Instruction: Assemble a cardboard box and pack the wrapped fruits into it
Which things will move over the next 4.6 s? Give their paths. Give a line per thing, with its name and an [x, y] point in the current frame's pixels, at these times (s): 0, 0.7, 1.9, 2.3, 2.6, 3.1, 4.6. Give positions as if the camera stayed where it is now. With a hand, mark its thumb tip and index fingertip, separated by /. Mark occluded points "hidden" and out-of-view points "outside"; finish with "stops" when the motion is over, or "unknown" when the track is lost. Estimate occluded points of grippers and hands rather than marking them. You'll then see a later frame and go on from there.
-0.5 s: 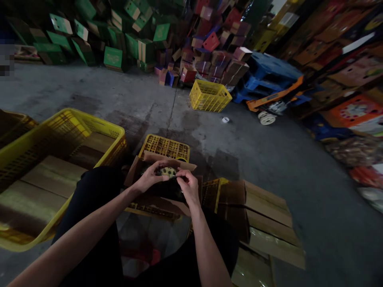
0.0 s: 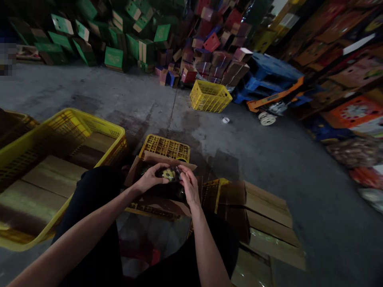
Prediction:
plastic-wrapped green fruit: [169, 174] [170, 175] hidden [156, 172] hidden hidden hidden
plastic-wrapped green fruit: hidden hidden [167, 185] [174, 176] [170, 174] [172, 174] [171, 168]
left hand: [169, 180]/[169, 166] [168, 176]/[169, 166] [148, 178]/[152, 179] [153, 168]/[158, 168] [163, 166]/[164, 164] [166, 167]/[168, 169] [165, 168]/[166, 164]
right hand: [182, 173]/[179, 165] [179, 175]/[176, 168] [169, 183]/[167, 178] [182, 175]/[181, 170] [177, 174]/[175, 172] [181, 172]/[180, 171] [176, 175]/[177, 166]

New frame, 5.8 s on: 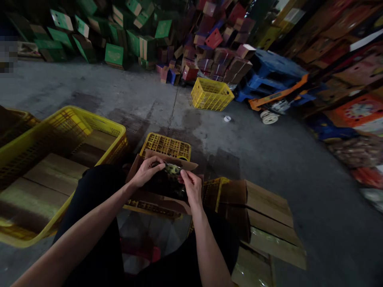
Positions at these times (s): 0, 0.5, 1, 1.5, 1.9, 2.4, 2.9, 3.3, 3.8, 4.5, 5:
left hand: [165, 165]/[164, 165] [168, 169]/[166, 167] [165, 163]/[163, 165] [166, 165]/[166, 167] [165, 167]/[162, 168] [165, 166]/[163, 169] [164, 163]/[167, 166] [167, 170]/[170, 156] [167, 169]/[169, 160] [168, 171]/[170, 161] [166, 167]/[166, 169]
right hand: [182, 170]/[179, 172] [187, 170]/[183, 173] [184, 171]/[183, 173] [185, 171]/[185, 172] [183, 171]/[182, 169] [182, 171]/[181, 172] [181, 172]/[181, 173] [185, 170]/[184, 172] [181, 175]/[181, 164] [181, 172]/[181, 170] [184, 171]/[184, 169]

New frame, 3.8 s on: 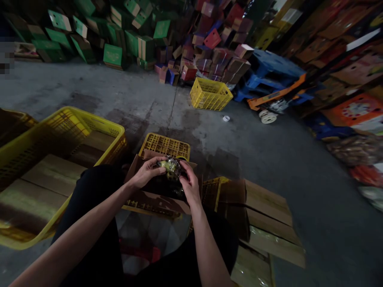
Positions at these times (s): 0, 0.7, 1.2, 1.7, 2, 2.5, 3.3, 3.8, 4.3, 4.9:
plastic-wrapped green fruit: [171, 167] [171, 168] [173, 168] [174, 168] [172, 168] [170, 167] [172, 169] [173, 171] [172, 170] [174, 173]
left hand: [166, 169]/[167, 159] [167, 171]/[169, 161] [165, 166]/[165, 168] [166, 169]/[167, 165] [166, 168]/[167, 161] [164, 167]/[164, 156] [165, 169]/[167, 161] [168, 173]/[168, 165] [167, 171]/[166, 165] [168, 179]/[171, 170]
right hand: [180, 175]/[180, 163] [180, 172]/[180, 170] [183, 171]/[183, 169] [183, 171]/[183, 169] [183, 169]/[184, 163] [183, 171]/[180, 166] [183, 169]/[181, 171] [176, 173]/[176, 172] [172, 174]/[171, 175] [178, 173]/[179, 168]

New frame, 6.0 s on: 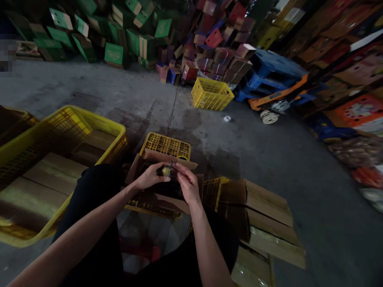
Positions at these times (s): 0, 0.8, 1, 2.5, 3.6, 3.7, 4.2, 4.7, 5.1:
plastic-wrapped green fruit: hidden hidden hidden hidden [182, 177] [179, 177] [172, 174] [175, 171] [175, 171]
left hand: [170, 179]/[172, 166] [170, 174]/[171, 161] [169, 172]/[170, 165] [158, 170]/[163, 167] [162, 172]/[159, 177] [169, 175]/[171, 171] [172, 185]/[172, 174] [169, 175]/[167, 166] [170, 173]/[166, 166]
right hand: [178, 173]/[177, 164] [180, 172]/[182, 165] [178, 173]/[179, 165] [187, 186]/[183, 178] [184, 177]/[183, 176] [185, 174]/[185, 174] [180, 174]/[180, 166] [185, 172]/[187, 166] [185, 172]/[186, 169]

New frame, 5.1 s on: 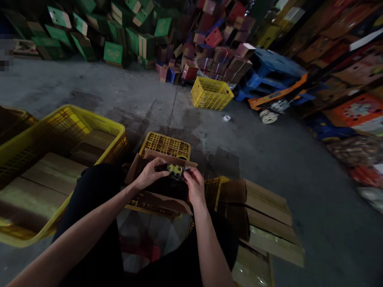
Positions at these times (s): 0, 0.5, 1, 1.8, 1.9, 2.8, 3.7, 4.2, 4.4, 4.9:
plastic-wrapped green fruit: hidden hidden hidden hidden hidden hidden [170, 186] [170, 174] [171, 172] [168, 170]
left hand: [169, 172]/[166, 165] [165, 165]/[163, 166] [165, 163]/[169, 161] [166, 169]/[165, 160] [167, 170]/[167, 155] [158, 170]/[161, 168] [167, 171]/[169, 169] [167, 172]/[166, 168] [167, 170]/[168, 161] [161, 160]/[159, 162]
right hand: [185, 171]/[186, 168] [182, 172]/[183, 171] [183, 174]/[184, 174] [183, 172]/[187, 162] [182, 172]/[185, 162] [177, 187]/[174, 177] [177, 184]/[174, 181] [177, 179]/[177, 169] [181, 175]/[181, 173] [178, 173]/[184, 177]

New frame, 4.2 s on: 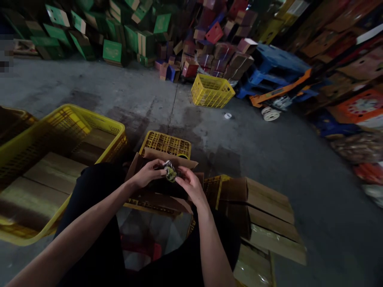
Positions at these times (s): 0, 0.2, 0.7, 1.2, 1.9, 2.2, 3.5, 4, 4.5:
left hand: [167, 171]/[166, 167] [167, 169]/[168, 159] [161, 159]/[159, 161] [163, 159]/[167, 166] [166, 166]/[167, 165] [163, 163]/[164, 165] [169, 171]/[166, 174] [168, 170]/[166, 173] [167, 169]/[166, 162]
right hand: [177, 178]/[177, 168] [181, 173]/[181, 172] [179, 172]/[184, 176] [179, 175]/[182, 175] [181, 172]/[179, 167] [183, 170]/[180, 165] [176, 169]/[174, 170] [181, 168]/[179, 168] [184, 167]/[182, 168]

